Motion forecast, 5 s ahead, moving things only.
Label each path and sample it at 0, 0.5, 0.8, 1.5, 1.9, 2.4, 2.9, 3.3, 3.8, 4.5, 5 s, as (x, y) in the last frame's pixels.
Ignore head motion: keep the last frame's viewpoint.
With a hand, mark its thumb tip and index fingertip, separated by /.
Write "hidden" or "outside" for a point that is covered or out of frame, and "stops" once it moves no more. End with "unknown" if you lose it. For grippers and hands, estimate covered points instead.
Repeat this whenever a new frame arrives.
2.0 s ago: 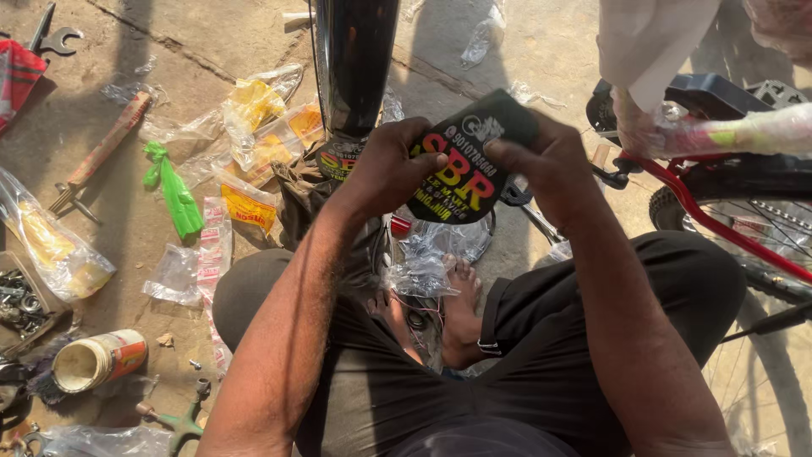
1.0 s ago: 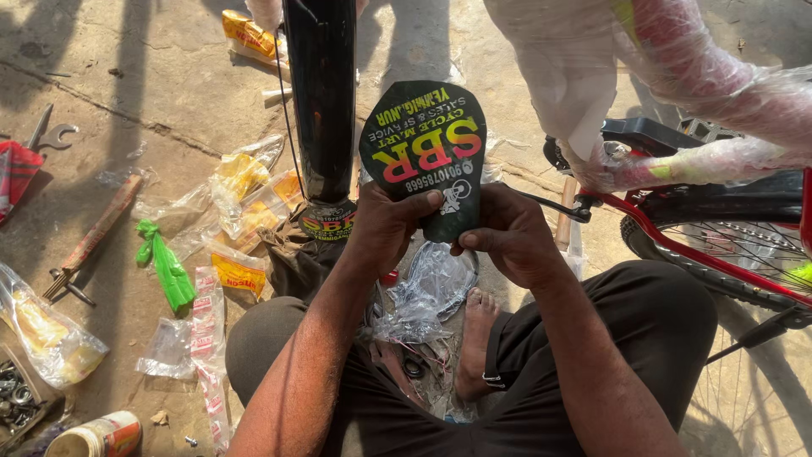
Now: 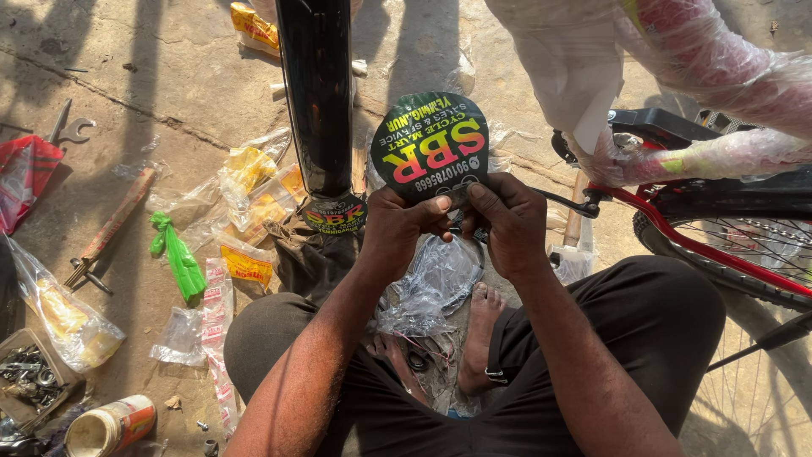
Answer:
black SBR printed mud flap: (429, 150) (408, 165) (407, 156) (399, 139) (400, 136) (409, 141) (436, 151) (431, 152) (428, 148) stops
large black-handled scissors: (414, 355) (414, 355) (414, 355) (425, 330) (431, 315) (471, 247) stops
crumpled clear plastic bag: (431, 287) (431, 287) (428, 269) (426, 243) stops
thin red wire: hidden hidden hidden hidden hidden (448, 290) (455, 273) (454, 272) (459, 270) (453, 272) (448, 276)
left hand: (444, 199)/(445, 198) (432, 199)/(434, 198) (432, 195)/(434, 201) (419, 174)/(427, 177) (415, 163)/(418, 169) (430, 167)/(429, 172) (454, 194)/(455, 190) (450, 195)/(449, 193) (448, 192)/(447, 189) (432, 187)/(435, 174) (432, 187)/(435, 176)
right hand: (477, 188)/(467, 184) (405, 303)/(403, 300) (423, 307)/(416, 297) (407, 346)/(404, 323) (434, 323)/(420, 301) (469, 302)/(463, 249) (474, 304)/(470, 231) (471, 303)/(473, 235) (461, 304)/(470, 230) (464, 303)/(470, 237) (469, 305)/(470, 232)

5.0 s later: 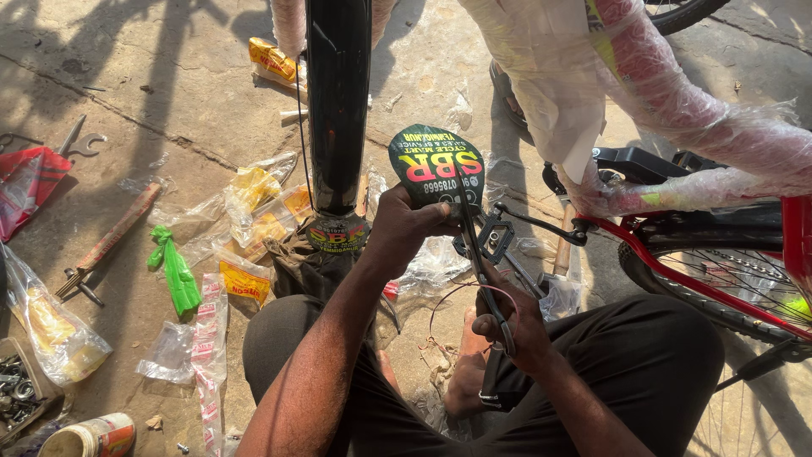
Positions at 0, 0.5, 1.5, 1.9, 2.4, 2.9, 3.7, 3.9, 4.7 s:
black SBR printed mud flap: (438, 166) (441, 162) (409, 201) (396, 183) (406, 188) (376, 194) (380, 199) (388, 197) (403, 234)
large black-handled scissors: (478, 267) (474, 274) (382, 335) stops
thin metal strip: hidden hidden hidden hidden (417, 266) (409, 265) (414, 271) (411, 276) (432, 246)
crumpled clear plastic bag: (434, 264) (434, 264) (434, 264) (431, 242) (522, 273) stops
thin red wire: (462, 292) (455, 296) (412, 311) (401, 315) stops
left hand: (445, 207)/(448, 197) (453, 203)/(452, 211) (401, 176)/(396, 169) (390, 165)/(381, 159) (397, 167)/(386, 166) (370, 175)/(359, 173) (368, 167)/(360, 166) (371, 162)/(364, 162) (403, 201)/(399, 210)
right hand: (475, 327)/(478, 255) (457, 325)/(473, 252) (402, 283)/(403, 272) (435, 275)/(428, 254) (435, 258)/(423, 235) (415, 268)/(417, 254) (420, 286)/(420, 270) (421, 292)/(419, 282) (448, 264)/(438, 242)

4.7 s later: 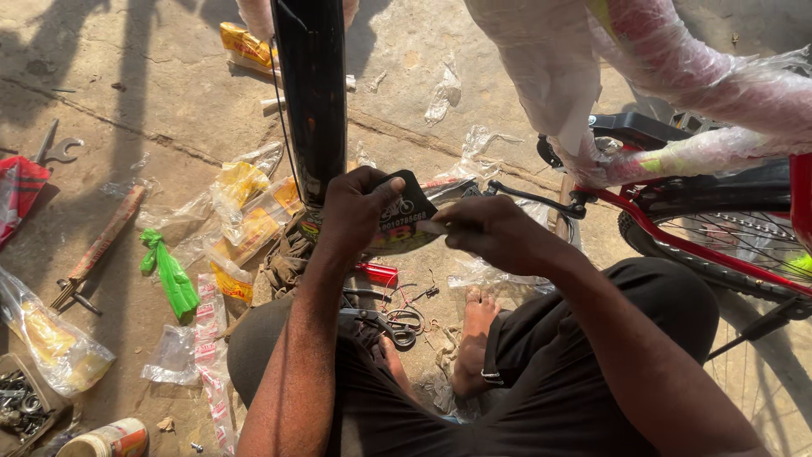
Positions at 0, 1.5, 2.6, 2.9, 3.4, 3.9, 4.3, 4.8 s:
black SBR printed mud flap: (403, 218) (444, 232) (431, 213) (432, 215) (435, 202) (440, 242) (440, 256) (440, 263)
thin metal strip: (433, 227) hidden hidden hidden (443, 191) hidden hidden hidden
left hand: (400, 185)/(397, 194) (441, 205)/(447, 196) (425, 182)/(425, 176) (425, 182)/(426, 179) (436, 199)/(440, 187) (437, 192)/(442, 182) (438, 201)/(440, 204) (424, 188)/(435, 200)
right hand: (451, 244)/(438, 223) (461, 191)/(461, 191) (451, 195)/(457, 190) (450, 195)/(455, 192) (445, 208)/(447, 202) (459, 203)/(456, 199) (466, 215)/(458, 212) (454, 213)/(450, 219)

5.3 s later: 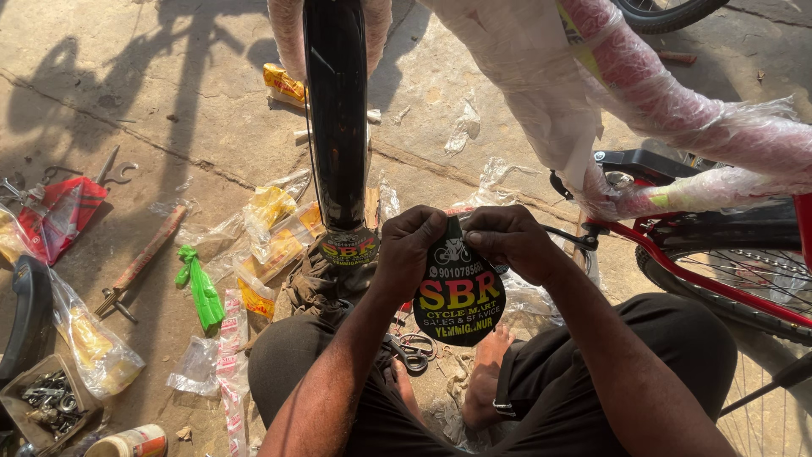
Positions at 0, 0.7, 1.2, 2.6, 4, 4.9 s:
black SBR printed mud flap: (458, 287) (451, 296) (441, 308) (418, 326) (431, 294) (426, 292)
thin metal strip: hidden hidden hidden (419, 278) (427, 263) (420, 264)
left hand: (438, 213)/(449, 225) (446, 227)/(453, 239) (427, 221)/(441, 235) (402, 278)/(406, 278) (419, 261)/(420, 268) (413, 258)/(418, 267)
right hand: (470, 237)/(461, 237) (472, 251)/(469, 251) (457, 250)/(456, 253) (437, 278)/(433, 269) (440, 249)/(442, 252) (427, 247)/(431, 247)

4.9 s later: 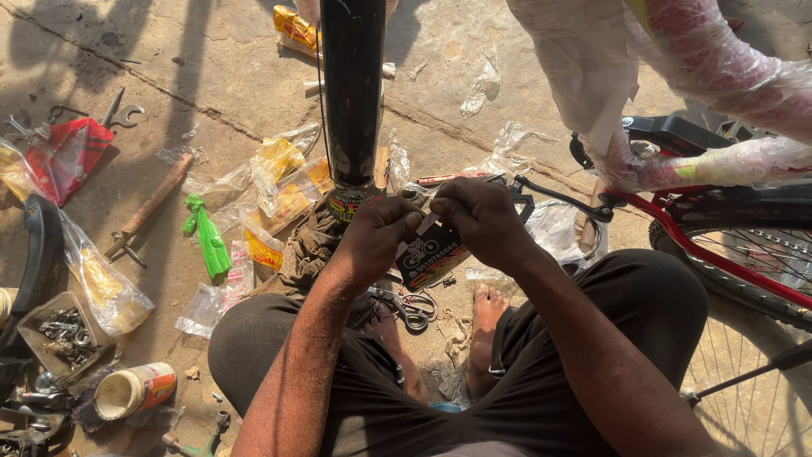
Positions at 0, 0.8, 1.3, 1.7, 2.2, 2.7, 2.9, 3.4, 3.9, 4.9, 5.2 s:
black SBR printed mud flap: (431, 251) (413, 230) (322, 184) (311, 188) (354, 227) (322, 176) (280, 161) (290, 155) (292, 157) (275, 155) (269, 147)
large black-handled scissors: (400, 303) (400, 303) (378, 300) (380, 279) (415, 155) (395, 128) (399, 205) (395, 227) (392, 217) (385, 218) (408, 184)
thin metal strip: (426, 222) (389, 175) (269, 170) (234, 160) (300, 181) (278, 116) (215, 111) (236, 104) (240, 105) (220, 105) (205, 103)
left hand: (420, 216)/(424, 226) (382, 193)/(382, 189) (260, 167)/(266, 156) (224, 169)/(232, 154) (282, 165)/(303, 152) (312, 189)/(304, 154) (284, 186)/(255, 151) (291, 185)/(263, 147) (294, 184)/(268, 147) (280, 182)/(253, 147) (277, 182)/(254, 149)
right hand: (435, 206)/(438, 206) (459, 188)/(462, 188) (406, 321)/(398, 303) (402, 292)/(385, 259) (408, 238)/(405, 171) (375, 229)/(391, 148) (403, 287)/(390, 195) (398, 296)/(387, 199) (396, 294)/(386, 195) (382, 297)/(386, 211) (389, 267)/(404, 187)

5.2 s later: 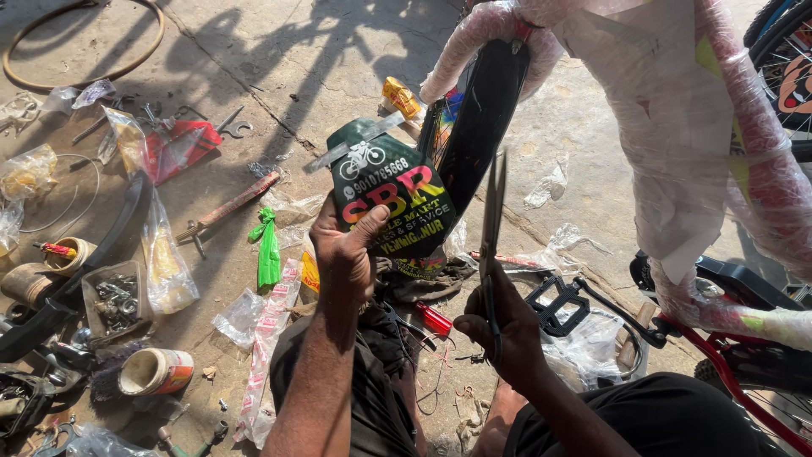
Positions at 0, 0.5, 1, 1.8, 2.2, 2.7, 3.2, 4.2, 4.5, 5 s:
black SBR printed mud flap: (390, 190) (467, 248) (485, 297) (460, 230) (457, 227) (453, 226) (446, 222) (470, 299) (520, 290) (469, 272)
large black-handled scissors: (490, 254) (577, 212) (529, 208) (512, 298) (512, 293) (508, 292) (503, 285) (566, 258) (582, 249) (565, 242)
thin metal strip: (355, 142) (406, 262) (432, 272) (479, 291) (479, 290) (476, 288) (470, 285) (428, 359) (420, 331) (407, 291)
left hand: (386, 220)/(377, 188) (497, 307)/(502, 303) (462, 311)/(463, 228) (455, 241)/(448, 219) (452, 241)/(444, 220) (451, 240)/(444, 216) (445, 235)/(437, 214) (470, 290)/(470, 264) (440, 221)/(432, 209) (484, 330)/(483, 298)
right hand: (454, 323)/(485, 255) (522, 280)/(553, 223) (547, 306)/(526, 224) (496, 366)/(503, 278) (494, 365)/(504, 275) (498, 364)/(504, 276) (490, 368)/(501, 281) (521, 315)/(546, 257) (541, 309)/(565, 249) (516, 283)/(541, 235)

